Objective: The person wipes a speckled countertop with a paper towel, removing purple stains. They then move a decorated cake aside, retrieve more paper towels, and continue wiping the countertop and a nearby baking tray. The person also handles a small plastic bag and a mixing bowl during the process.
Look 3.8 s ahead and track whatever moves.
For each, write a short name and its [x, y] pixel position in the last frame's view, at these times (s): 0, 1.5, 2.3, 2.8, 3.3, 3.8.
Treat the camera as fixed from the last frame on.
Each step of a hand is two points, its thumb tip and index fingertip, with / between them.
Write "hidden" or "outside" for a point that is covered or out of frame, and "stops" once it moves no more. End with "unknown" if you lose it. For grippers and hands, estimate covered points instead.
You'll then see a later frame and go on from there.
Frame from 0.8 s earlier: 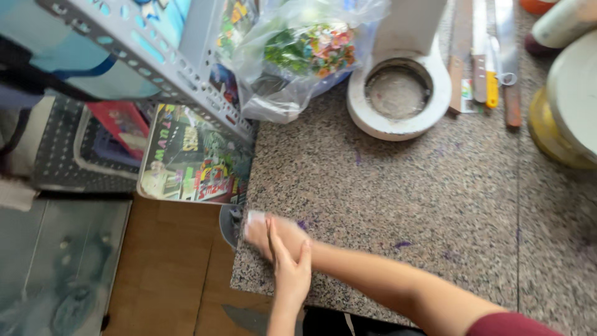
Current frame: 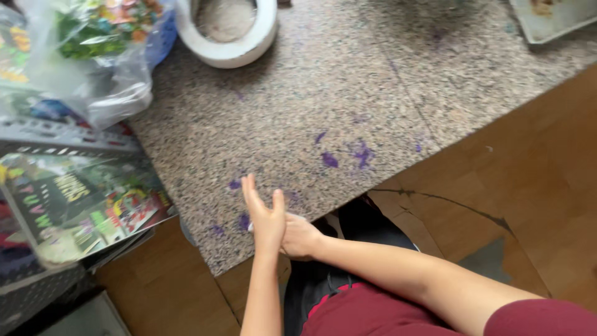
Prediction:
white paper towel: [291, 220] outside outside [508, 29] [537, 75] outside
left hand: [278, 192]/[250, 176] [417, 87]/[355, 60] [414, 90]/[351, 58] [413, 87]/[349, 57] [404, 89]/[350, 52] [405, 85]/[361, 49]
right hand: [275, 242]/[262, 226] outside outside [494, 43]/[505, 24] [525, 80]/[532, 62] outside

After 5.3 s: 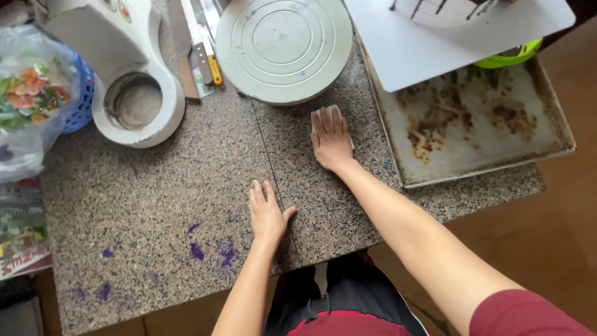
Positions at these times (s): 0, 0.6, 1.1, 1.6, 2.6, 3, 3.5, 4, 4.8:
white paper towel: [328, 119] [257, 154] [182, 166] [104, 262] outside outside [2, 335] [26, 325] [35, 300]
left hand: [294, 209]/[264, 181] [173, 247]/[129, 237] [123, 258]/[71, 256] [97, 255]/[79, 258] outside outside outside/[1, 334] [14, 333]/[19, 323] [25, 298]/[57, 276]
right hand: [314, 135]/[315, 112] [251, 171]/[246, 149] [177, 183]/[177, 161] [117, 281]/[100, 269] outside [8, 301]/outside [1, 316]/outside [23, 323]/[32, 318] outside/[2, 333]

